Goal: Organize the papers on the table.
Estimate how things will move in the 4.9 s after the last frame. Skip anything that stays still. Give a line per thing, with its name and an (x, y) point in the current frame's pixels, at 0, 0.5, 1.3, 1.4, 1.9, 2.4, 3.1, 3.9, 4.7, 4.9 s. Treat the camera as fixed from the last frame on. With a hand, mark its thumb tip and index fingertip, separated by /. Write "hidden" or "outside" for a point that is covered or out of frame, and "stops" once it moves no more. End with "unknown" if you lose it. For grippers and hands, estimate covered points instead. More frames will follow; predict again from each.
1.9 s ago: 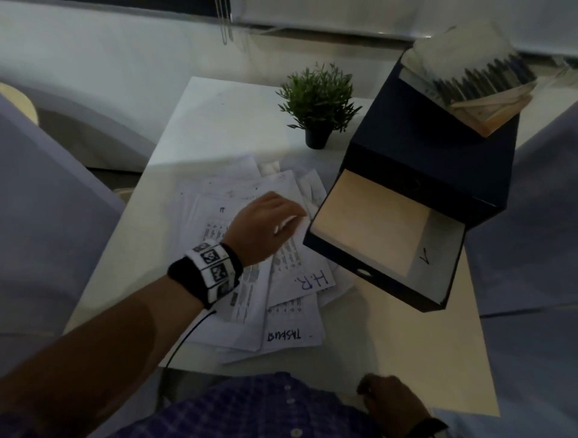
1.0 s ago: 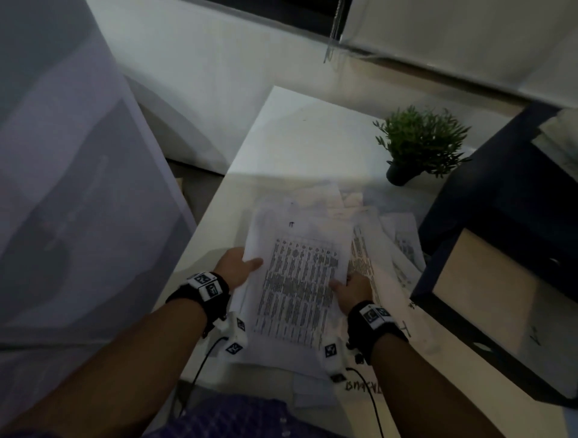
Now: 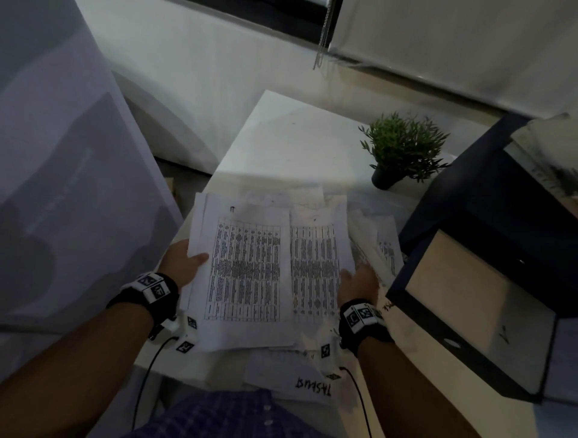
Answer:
stack of printed papers: (248, 271) (250, 272) (257, 278) (261, 277) (277, 283) (263, 282) (273, 263) (236, 253) (254, 268) (276, 258)
left hand: (206, 253)/(203, 245) (208, 256)/(204, 247) (217, 261)/(212, 253) (224, 262)/(218, 254) (241, 265)/(235, 259) (232, 265)/(233, 275) (224, 243)/(216, 239) (206, 256)/(203, 241) (233, 256)/(230, 246) (227, 253)/(228, 254)
right hand: (347, 270)/(356, 270) (338, 292)/(353, 289) (378, 234)/(383, 228) (388, 220)/(391, 218) (353, 189)/(351, 169) (355, 238)/(353, 235) (322, 263)/(330, 249) (324, 263)/(346, 251) (360, 202)/(371, 227) (326, 256)/(333, 261)

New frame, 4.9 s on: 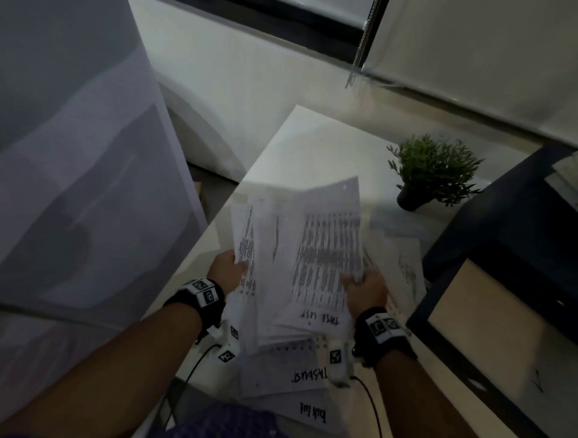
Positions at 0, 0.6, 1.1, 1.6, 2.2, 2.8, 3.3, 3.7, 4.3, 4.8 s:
stack of printed papers: (294, 271) (292, 254) (321, 191) (286, 219) (260, 260) (261, 272) (280, 290) (285, 274) (297, 280) (272, 270)
left hand: (247, 261)/(247, 262) (254, 247)/(251, 230) (273, 197)/(260, 171) (248, 205)/(244, 199) (229, 243)/(222, 239) (229, 257)/(220, 252) (256, 258)/(251, 259) (256, 254)/(251, 257) (252, 268)/(242, 258) (247, 258)/(238, 246)
right hand: (344, 274)/(351, 280) (315, 274)/(350, 253) (347, 220)/(360, 203) (345, 265)/(367, 250) (328, 290)/(365, 273) (380, 226)/(388, 227) (369, 180)/(376, 182) (329, 227)/(340, 222) (338, 309)/(341, 290) (344, 277)/(378, 253)

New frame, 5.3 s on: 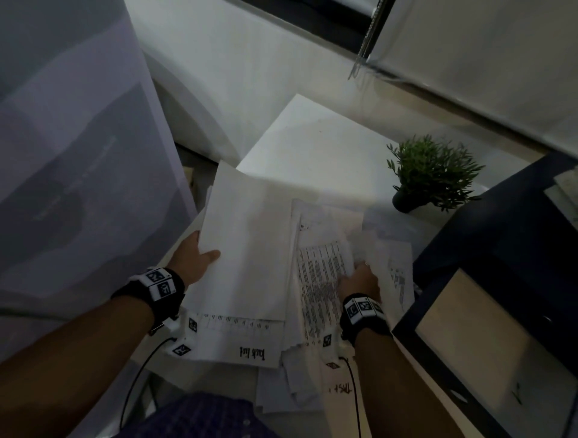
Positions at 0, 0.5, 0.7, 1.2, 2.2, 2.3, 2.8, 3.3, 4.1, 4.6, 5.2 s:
stack of printed papers: (244, 266) (250, 270) (264, 272) (281, 276) (291, 197) (290, 187) (292, 199) (259, 244) (244, 255) (254, 264) (264, 280)
left hand: (219, 251)/(212, 238) (224, 257)/(216, 243) (237, 259)/(227, 244) (228, 258)/(233, 258) (236, 211)/(235, 188) (240, 203)/(230, 178) (251, 215)/(250, 206) (229, 241)/(229, 236) (217, 253)/(215, 247) (228, 261)/(223, 259) (244, 268)/(241, 264)
right hand: (342, 274)/(353, 269) (359, 262)/(361, 260) (393, 217)/(399, 213) (337, 254)/(344, 247) (325, 220)/(335, 202) (329, 216)/(339, 197) (310, 245)/(328, 238) (331, 277)/(380, 275) (368, 286)/(368, 280) (409, 250)/(402, 247) (403, 206)/(404, 211)

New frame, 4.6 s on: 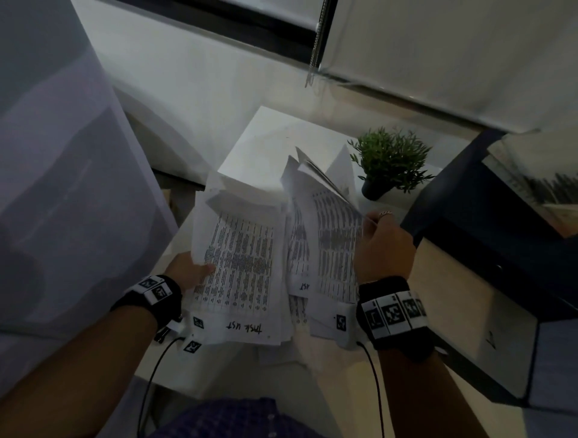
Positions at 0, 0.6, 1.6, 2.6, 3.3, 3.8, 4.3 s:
stack of printed papers: (240, 265) (252, 279) (255, 270) (268, 213) (256, 207) (233, 247) (258, 272)
left hand: (215, 266)/(210, 265) (231, 269)/(227, 266) (235, 250)/(219, 250) (236, 212)/(203, 188) (220, 198)/(216, 193) (203, 236)/(201, 233) (233, 258)/(225, 262)
right hand: (372, 222)/(366, 221) (360, 184)/(361, 188) (291, 271)/(304, 246) (296, 215)/(312, 198) (317, 266)/(360, 259) (338, 260)/(343, 258) (401, 176)/(403, 179)

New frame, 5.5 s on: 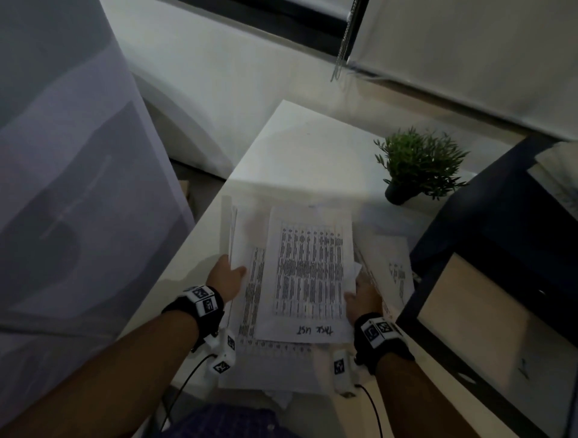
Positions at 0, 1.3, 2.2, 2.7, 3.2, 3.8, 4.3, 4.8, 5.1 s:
stack of printed papers: (294, 284) (279, 272) (307, 226) (303, 227) (311, 234) (303, 221) (261, 269) (250, 276) (243, 282)
left hand: (243, 266)/(230, 261) (248, 260)/(240, 249) (271, 215)/(243, 184) (276, 236)/(271, 216) (277, 238)/(269, 217) (272, 204)/(269, 198) (244, 235)/(232, 236) (233, 244)/(223, 247) (226, 251)/(213, 254)
right hand: (350, 294)/(349, 285) (316, 267)/(339, 251) (345, 206)/(378, 188) (387, 177)/(386, 173) (407, 173)/(401, 170) (425, 201)/(410, 189) (328, 276)/(377, 267) (331, 282)/(386, 284) (325, 292)/(376, 283)

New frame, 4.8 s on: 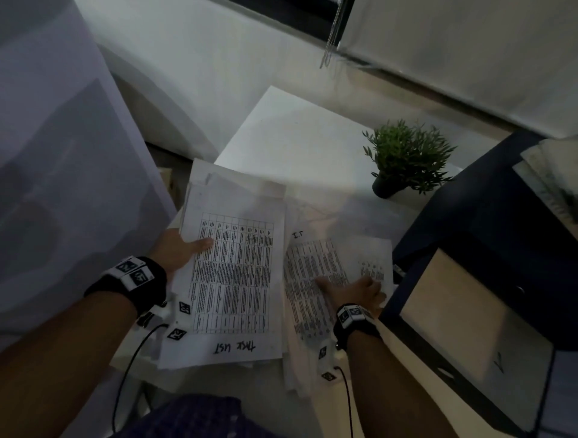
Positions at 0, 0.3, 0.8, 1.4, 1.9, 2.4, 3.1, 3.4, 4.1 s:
stack of printed papers: (232, 271) (224, 277) (221, 282) (245, 276) (233, 276) (211, 253) (206, 251) (210, 257) (253, 278)
left hand: (214, 238)/(204, 240) (206, 244)/(193, 247) (203, 250)/(187, 250) (198, 249)/(193, 248) (205, 256)/(192, 243) (183, 235)/(180, 221) (178, 232)/(179, 218) (184, 238)/(183, 228) (199, 244)/(199, 246)
right hand: (315, 277)/(370, 278) (309, 287)/(361, 278) (341, 276)/(343, 280) (300, 256)/(315, 246) (282, 280)/(297, 269) (319, 286)/(352, 276) (322, 290)/(333, 282) (347, 261)/(348, 254) (306, 272)/(312, 267)

